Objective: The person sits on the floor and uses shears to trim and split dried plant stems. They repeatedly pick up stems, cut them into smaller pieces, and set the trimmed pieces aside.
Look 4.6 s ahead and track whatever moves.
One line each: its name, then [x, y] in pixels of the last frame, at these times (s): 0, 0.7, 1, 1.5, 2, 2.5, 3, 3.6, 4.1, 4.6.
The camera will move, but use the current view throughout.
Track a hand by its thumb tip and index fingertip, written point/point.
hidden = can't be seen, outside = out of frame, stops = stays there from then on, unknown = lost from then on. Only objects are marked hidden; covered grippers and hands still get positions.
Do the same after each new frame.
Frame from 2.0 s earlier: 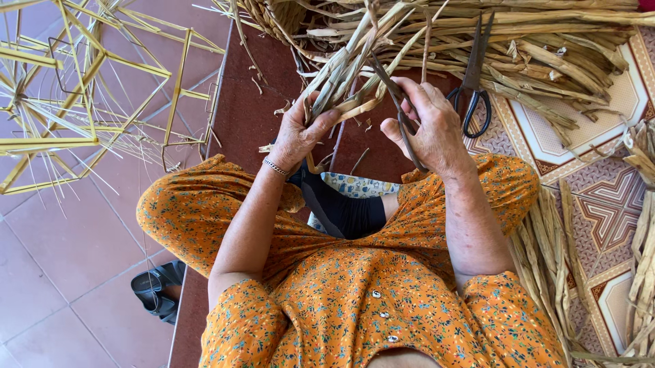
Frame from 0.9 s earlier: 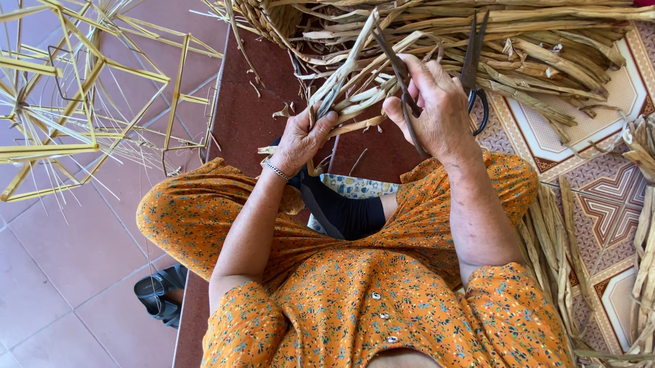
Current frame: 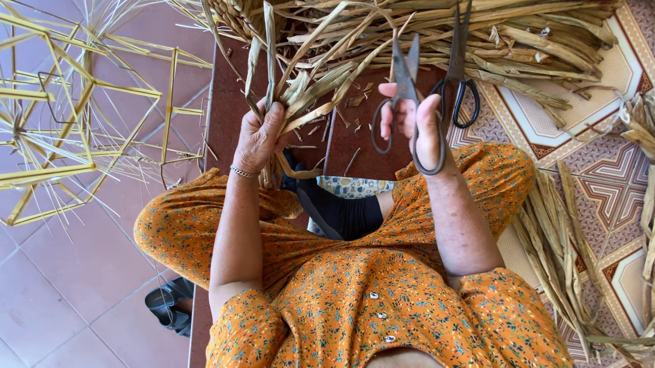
short gray metal shears: [407, 97] [428, 81] [398, 102] [404, 97] [403, 106] [406, 105] [366, 111] [360, 113] [378, 113] [363, 111]
bunch of pale greenish dried stems: [295, 90] [302, 97] [302, 98] [298, 98] [289, 100] [284, 98] [284, 93] stops
left hand: [280, 107]/[291, 107] [285, 111]/[296, 113] [282, 112]/[295, 114] [277, 113]/[290, 113] [255, 113]/[266, 123] [250, 108]/[259, 119] [256, 104]/[268, 113] [258, 105]/[271, 114] [256, 103]/[270, 113] [254, 103]/[267, 111]
right hand: [440, 99]/[382, 90] [449, 77]/[402, 79] [401, 103]/[381, 96] [415, 98]/[386, 98] [416, 96]/[386, 102] [402, 102]/[393, 111] [349, 128]/[375, 90] [344, 117]/[368, 109] [360, 129]/[388, 109] [350, 114]/[374, 115]

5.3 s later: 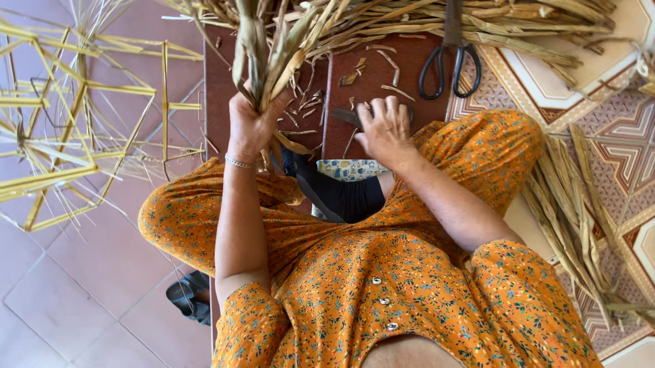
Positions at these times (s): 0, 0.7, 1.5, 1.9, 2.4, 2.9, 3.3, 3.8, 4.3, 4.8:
short gray metal shears: [366, 120] [365, 126] [363, 134] stops
long black-handled shears: [452, 41] [452, 41] [452, 41] [452, 41] [452, 41] [465, 49] [610, 85] [593, 53] [612, 34] [612, 34]
bunch of pale greenish dried stems: [270, 59] [610, 247] [591, 287] [574, 251] [598, 225] stops
large pile of tan dried stems: [435, 16] [435, 16] [435, 16] [435, 16] [435, 16] outside [445, 8] [422, 7] stops
left hand: [289, 93]/[286, 82] [472, 210]/[506, 171] [403, 117]/[406, 107] [382, 85]/[382, 74] [403, 21]/outside [385, 30]/outside [345, 41]/outside [356, 47]/outside [380, 33]/[388, 18] [385, 56]/[382, 50]
right hand: [356, 142]/[359, 107] [523, 202]/[522, 199] [600, 269]/[589, 273] [588, 280]/[567, 284] [472, 140]/[483, 133] [444, 103]/[452, 94] [562, 118]/[586, 110] [565, 89]/[573, 73] [469, 54]/[469, 57] [475, 34]/[476, 29]

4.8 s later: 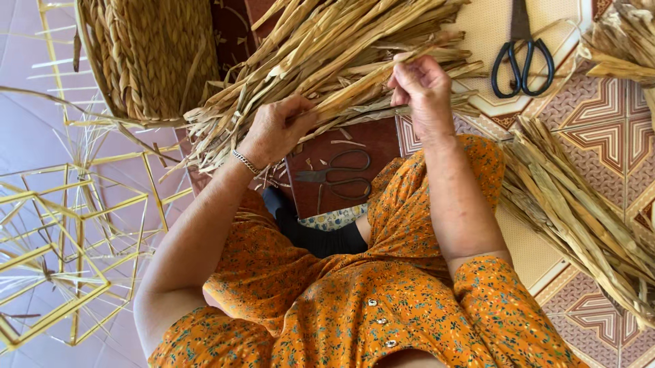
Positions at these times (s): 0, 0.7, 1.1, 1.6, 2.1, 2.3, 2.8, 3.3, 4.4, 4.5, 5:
short gray metal shears: [332, 177] [332, 177] [335, 173] [358, 190] [376, 87] [368, 95] [373, 99] [381, 102] [429, 77] [409, 85] [407, 92]
small bunch of tan dried stems: [353, 90] [354, 100] [330, 82] [298, 58] [326, 57] [336, 60] [344, 66] [356, 68] [355, 61] [342, 61] [352, 72]
left hand: [313, 117]/[310, 110] [335, 115]/[337, 107] unknown
right hand: [394, 68]/[395, 61] [366, 98]/[362, 93] [356, 184]/[344, 167] [356, 209]/[358, 183] [382, 97]/[361, 72] [368, 106]/[352, 75] [367, 108]/[361, 87] [375, 110]/[373, 83] [435, 75]/[411, 66] [414, 89]/[386, 75] [415, 90]/[387, 86]

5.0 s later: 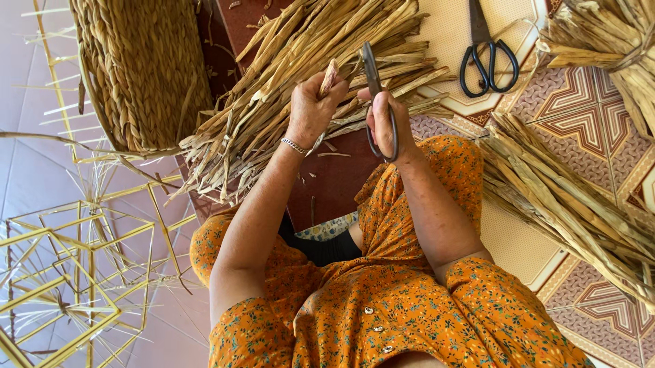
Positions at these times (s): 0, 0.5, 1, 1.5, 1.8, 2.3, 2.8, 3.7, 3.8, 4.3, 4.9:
short gray metal shears: [378, 98] [426, 77] [434, 71] [389, 82] [376, 85] [352, 101] [352, 108] [407, 85] [417, 82] [412, 81] [398, 78]
small bunch of tan dried stems: [325, 86] [306, 62] [342, 86] [345, 93] [332, 91] [317, 81] [319, 82] [296, 85] [283, 78] [312, 75] [341, 104]
left hand: [343, 84]/[340, 91] [316, 50]/[305, 62] [343, 89]/[333, 106] [348, 96]/[345, 91] [336, 91]/[341, 88] [324, 80]/[322, 82] [331, 83]/[331, 80] [300, 72]/[313, 71] [289, 65]/[299, 66] [331, 80]/[323, 74] [351, 129]/[346, 118]
right hand: [383, 95]/[361, 95] [453, 68]/[412, 65] [409, 67]/[418, 57] [353, 98]/[366, 82] [344, 102]/[355, 80] [348, 106]/[337, 92] [348, 110]/[341, 99] [425, 79]/[389, 80] [447, 70]/[406, 72] [429, 66]/[396, 75] [374, 84]/[378, 67]

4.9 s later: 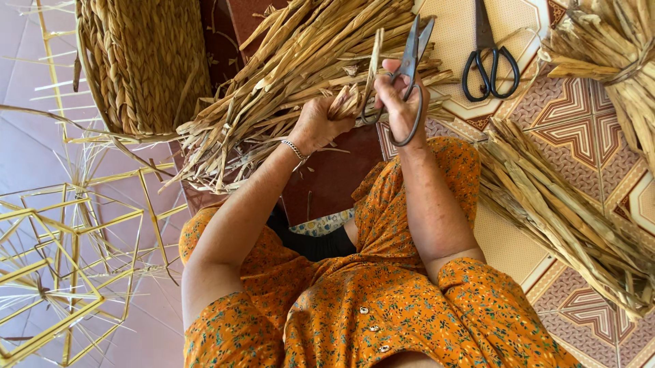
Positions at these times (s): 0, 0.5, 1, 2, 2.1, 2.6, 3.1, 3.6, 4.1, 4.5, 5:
short gray metal shears: [405, 78] [374, 96] [363, 105] [421, 88] [432, 85] [417, 84] [404, 82] [364, 103] [359, 111] [360, 112] [404, 89]
small bunch of tan dried stems: [346, 100] [335, 85] [322, 82] [294, 69] [295, 62] [308, 50] [343, 105] [323, 84] [323, 86] [327, 89] [260, 73]
left hand: [354, 126]/[350, 115] [354, 85]/[355, 79] [343, 84]/[340, 93] [316, 61]/[316, 61] [315, 57]/[307, 58] [326, 48]/[313, 48] [352, 115]/[339, 106] [339, 81]/[339, 82] [340, 85]/[339, 87] [344, 92]/[345, 91] [268, 43]/[269, 40]
right hand: [381, 83]/[385, 66] [351, 108]/[356, 90] [359, 105]/[347, 100] [445, 79]/[405, 79] [461, 74]/[418, 74] [428, 68]/[401, 76] [379, 92]/[384, 78] [355, 105]/[348, 89] [354, 110]/[347, 100] [355, 110]/[350, 105] [422, 78]/[387, 85]

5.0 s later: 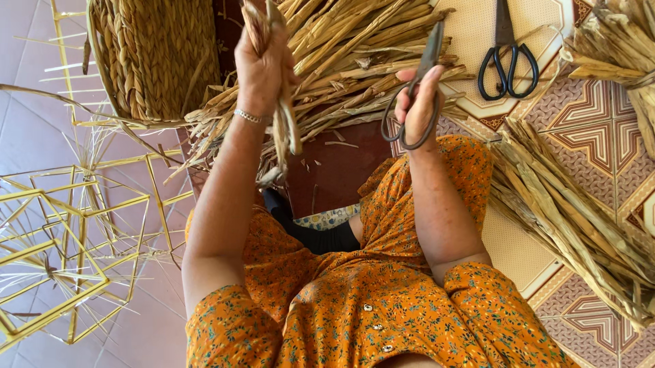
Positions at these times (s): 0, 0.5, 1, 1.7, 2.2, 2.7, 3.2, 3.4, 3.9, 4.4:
short gray metal shears: [420, 84] [420, 78] [412, 79] [416, 83] [410, 83] [373, 102] [370, 107] [369, 108] [371, 105] [432, 81]
small bunch of tan dried stems: [272, 61] [328, 50] [344, 103] [346, 89] [348, 88] [319, 75] [323, 78] [325, 80] [332, 83] [268, 71]
left hand: [282, 30]/[283, 28] [347, 54]/[338, 48] [355, 107]/[344, 108] [362, 95]/[357, 88] [367, 98]/[362, 95] [343, 67]/[339, 84] [345, 70]/[340, 83] [348, 73]/[345, 84] [354, 83]/[352, 94] [268, 22]/[285, 35]
right hand: [440, 74]/[402, 79] [424, 65]/[402, 76] [383, 84]/[390, 69] [384, 86]/[390, 69] [375, 92]/[391, 74] [369, 99]/[353, 90] [362, 103]/[355, 92] [364, 108]/[357, 102] [368, 106]/[362, 99] [465, 69]/[418, 73]

